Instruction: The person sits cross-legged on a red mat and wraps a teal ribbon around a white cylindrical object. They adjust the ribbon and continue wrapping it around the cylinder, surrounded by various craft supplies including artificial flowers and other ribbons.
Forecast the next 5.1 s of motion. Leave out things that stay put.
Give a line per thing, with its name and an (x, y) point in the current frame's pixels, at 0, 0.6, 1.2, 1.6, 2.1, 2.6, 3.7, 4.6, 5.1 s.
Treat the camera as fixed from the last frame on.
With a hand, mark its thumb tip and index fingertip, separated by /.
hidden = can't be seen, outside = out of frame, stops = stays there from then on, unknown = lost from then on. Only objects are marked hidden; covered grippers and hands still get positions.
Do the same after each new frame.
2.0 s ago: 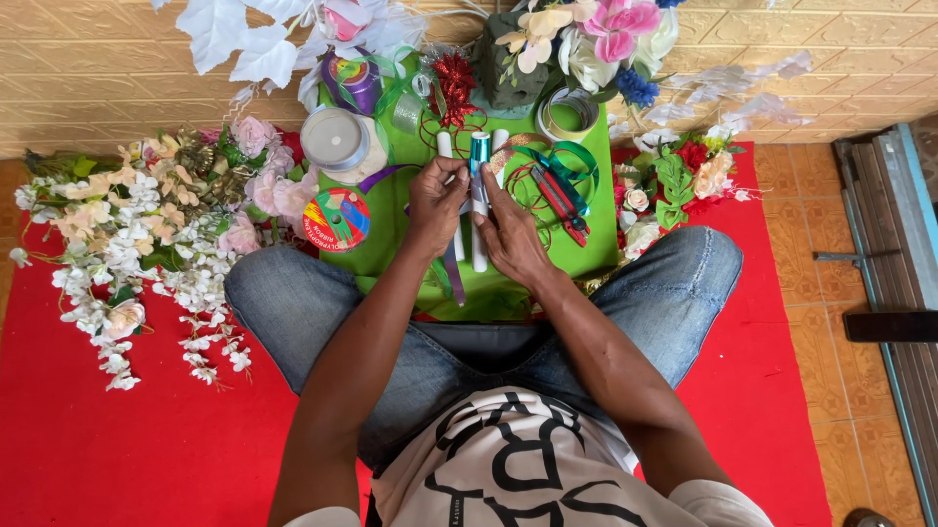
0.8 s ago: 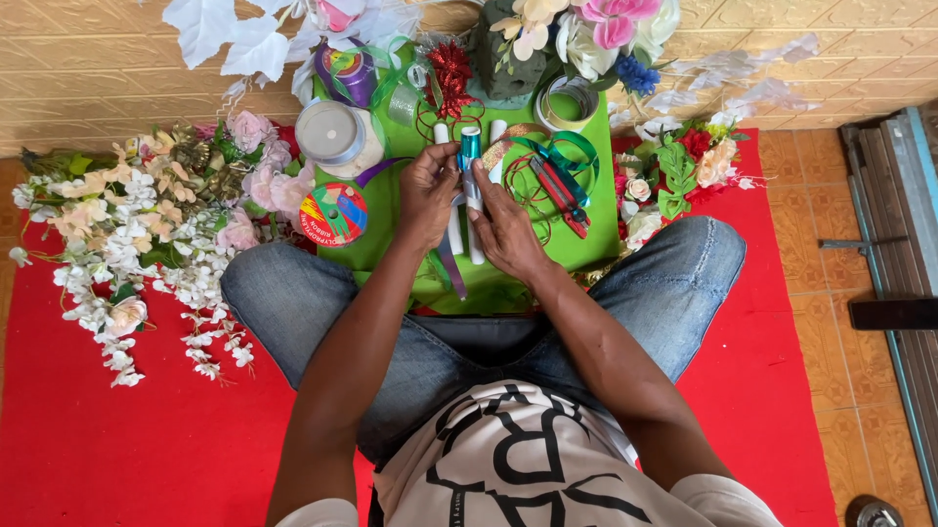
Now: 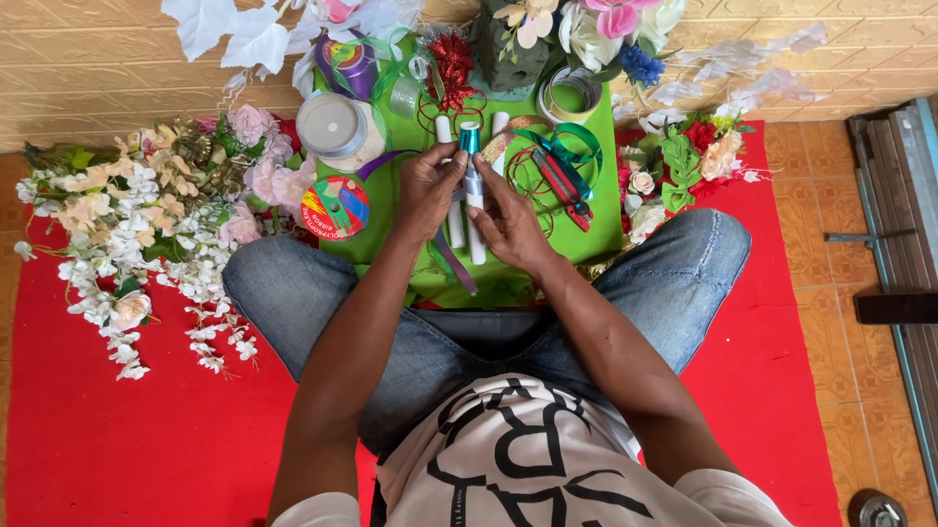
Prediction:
left hand: (466, 153)/(471, 144) (458, 154)/(472, 147) (469, 156)/(476, 150) (472, 156)/(473, 150) (448, 150)/(470, 147) (473, 158)/(476, 154) (488, 175)/(480, 149) (472, 159)/(467, 142) (471, 160)/(464, 144)
right hand: (475, 209)/(477, 159) (474, 207)/(480, 156) (471, 209)/(479, 155) (473, 210)/(492, 150) (473, 208)/(501, 148) (473, 208)/(497, 149) (477, 205)/(498, 148) (480, 197)/(490, 169) (485, 190)/(484, 168)

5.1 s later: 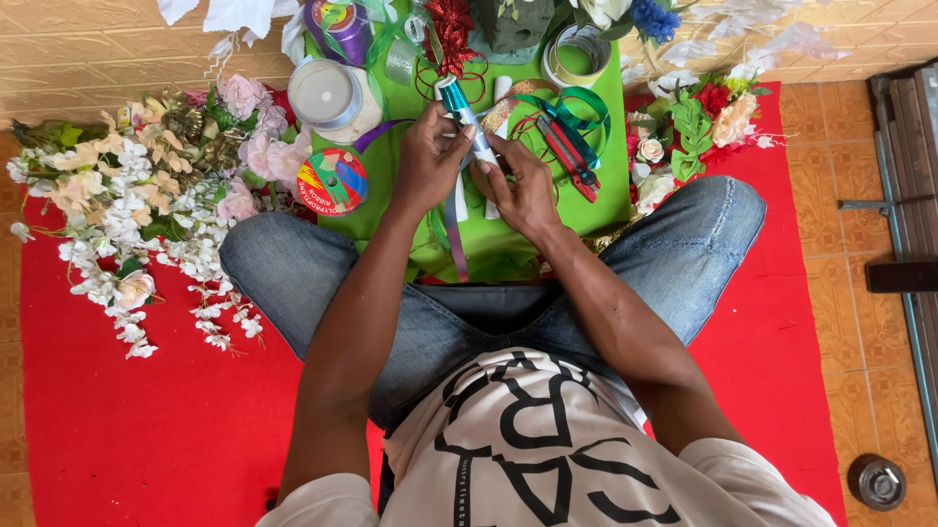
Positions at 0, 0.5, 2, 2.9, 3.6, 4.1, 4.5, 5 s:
left hand: (471, 128)/(463, 111) (477, 143)/(459, 102) (474, 126)/(456, 111) (469, 126)/(464, 95) (492, 140)/(485, 126) (481, 132)/(479, 101) (468, 128)/(480, 105) (474, 124)/(490, 117)
right hand: (485, 161)/(484, 137) (489, 159)/(488, 132) (499, 148)/(492, 159) (502, 132)/(499, 142) (502, 137)/(502, 149) (497, 143)/(494, 151) (488, 149)/(489, 151) (490, 153)/(485, 156)

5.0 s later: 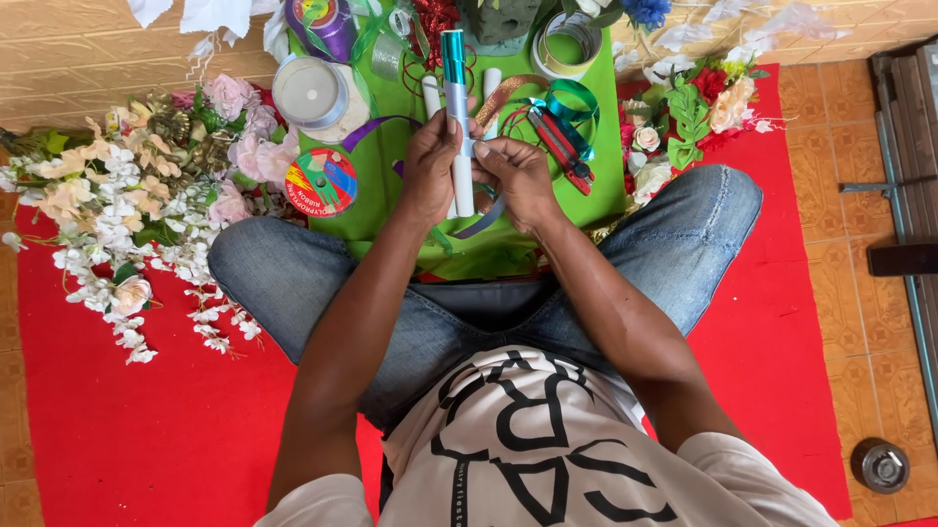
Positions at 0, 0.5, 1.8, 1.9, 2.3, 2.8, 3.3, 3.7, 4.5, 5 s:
white cylinder with teal-wrapped tip: (459, 123) (459, 125) (465, 115) (462, 113) (457, 114) (462, 113) (465, 112) (469, 110) (455, 103) (457, 103)
left hand: (459, 119)/(476, 111) (463, 124)/(466, 117) (460, 125)/(471, 125) (447, 119)/(458, 114) (448, 118)/(454, 116) (463, 123)/(467, 119) (465, 126)/(468, 123) (465, 126)/(468, 121) (441, 118)/(459, 117) (445, 115)/(473, 131)

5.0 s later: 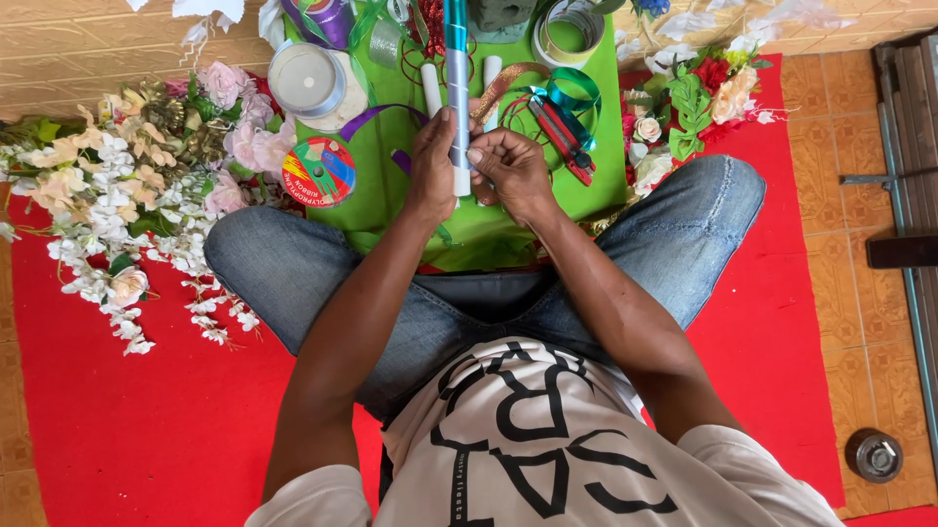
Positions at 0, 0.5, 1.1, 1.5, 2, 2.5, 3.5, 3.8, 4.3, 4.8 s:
white cylinder with teal-wrapped tip: (457, 92) (457, 90) (467, 88) (467, 84) (458, 80) (461, 76) (411, 59) (404, 62) (402, 81) (394, 84)
silver satin ribbon: (459, 104) (457, 99) (467, 99) (467, 93) (459, 89) (463, 88) (421, 74) (414, 75) (414, 88) (408, 94)
left hand: (445, 105)/(474, 121) (447, 110)/(467, 105) (450, 106)/(459, 117) (481, 126)/(468, 109) (472, 124)/(468, 110) (480, 127)/(475, 114) (455, 115)/(410, 80) (454, 115)/(410, 83) (446, 120)/(425, 93) (449, 118)/(429, 91)
right hand: (470, 149)/(473, 148) (471, 150)/(472, 148) (465, 154)/(466, 147) (476, 144)/(478, 135) (474, 150)/(478, 132) (472, 147)/(479, 130) (496, 136)/(493, 134) (463, 162)/(459, 146) (471, 153)/(469, 139) (479, 144)/(476, 132)

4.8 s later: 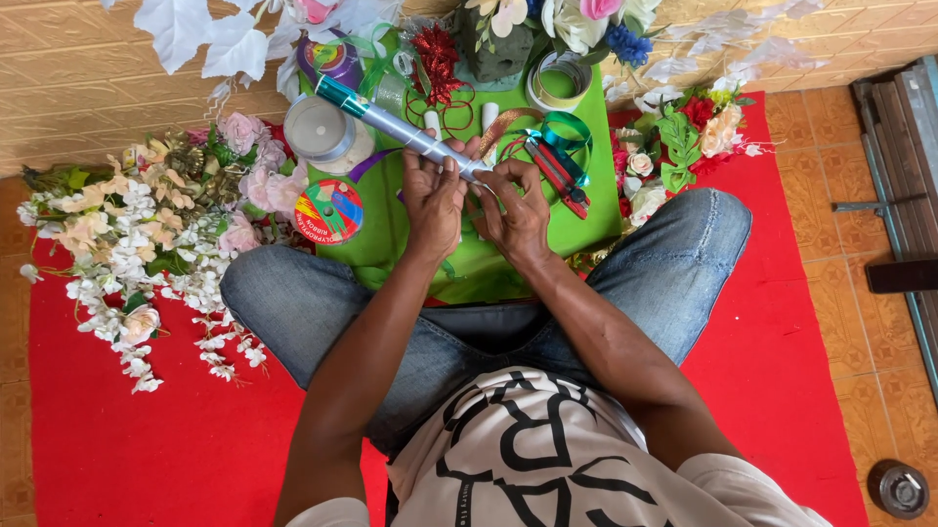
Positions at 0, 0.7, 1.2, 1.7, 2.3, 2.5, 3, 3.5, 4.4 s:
white cylinder with teal-wrapped tip: (402, 130) (401, 136) (397, 138) (401, 144) (399, 145) (400, 148) (397, 153) stops
silver satin ribbon: (415, 139) (416, 142) (411, 144) (414, 149) (413, 150) (413, 152) (411, 157) stops
left hand: (453, 159)/(434, 135) (478, 170)/(439, 136) (482, 169)/(437, 139) (481, 172)/(436, 135) (483, 175)/(437, 136) stops
right hand: (481, 182)/(478, 172) (486, 182)/(485, 173) (487, 183)/(487, 172) (488, 185)/(514, 149) (490, 183)/(510, 152) (490, 184)/(508, 156) (487, 188)/(499, 173) (480, 191)/(481, 181) (489, 189)/(499, 162)

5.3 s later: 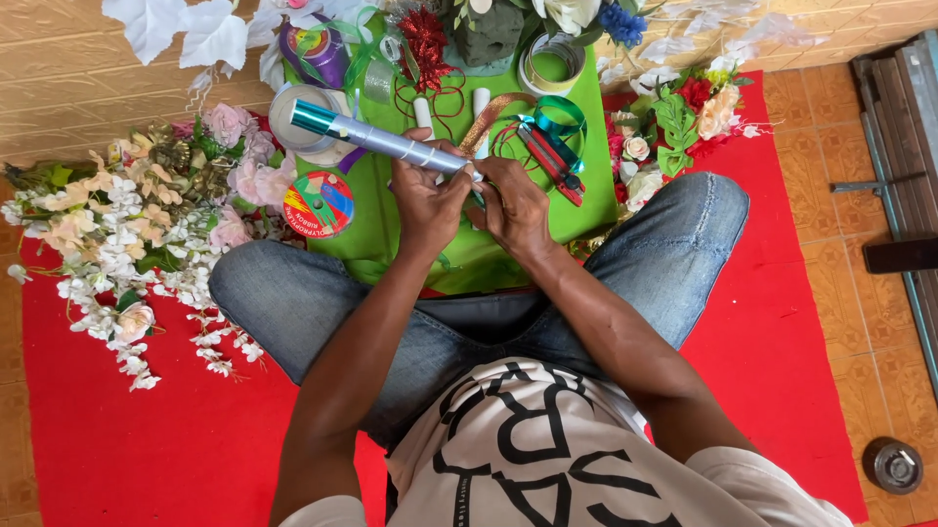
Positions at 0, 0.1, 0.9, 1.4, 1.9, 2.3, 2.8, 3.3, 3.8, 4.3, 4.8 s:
white cylinder with teal-wrapped tip: (384, 142) (384, 140) (391, 135) (367, 116) (366, 119) (371, 121) (372, 117) (373, 119) (410, 127) (402, 121) (410, 123)
silver satin ribbon: (399, 148) (399, 146) (407, 141) (379, 126) (376, 130) (379, 131) (379, 129) (378, 128) (414, 134) (407, 135) (415, 136)
sheer green ribbon: hidden hidden (504, 147) (504, 147) (482, 196) (503, 149) (520, 103) (524, 77) (478, 157) (506, 173) (506, 173)
left hand: (473, 173)/(429, 135) (468, 168)/(429, 132) (450, 153)/(434, 131) (424, 141)/(398, 123) (415, 147)/(398, 131) (414, 155)/(403, 141) (409, 154)/(403, 143) (407, 154)/(402, 143) (459, 156)/(447, 151) (454, 163)/(437, 163) (462, 165)/(445, 165)
right hand: (475, 181)/(474, 164) (475, 179)/(476, 161) (477, 178)/(483, 155) (555, 125)/(557, 111) (483, 216)/(474, 180) (512, 127)/(513, 126) (554, 73)/(556, 70) (561, 79)/(567, 77) (477, 153)/(474, 148) outside outside

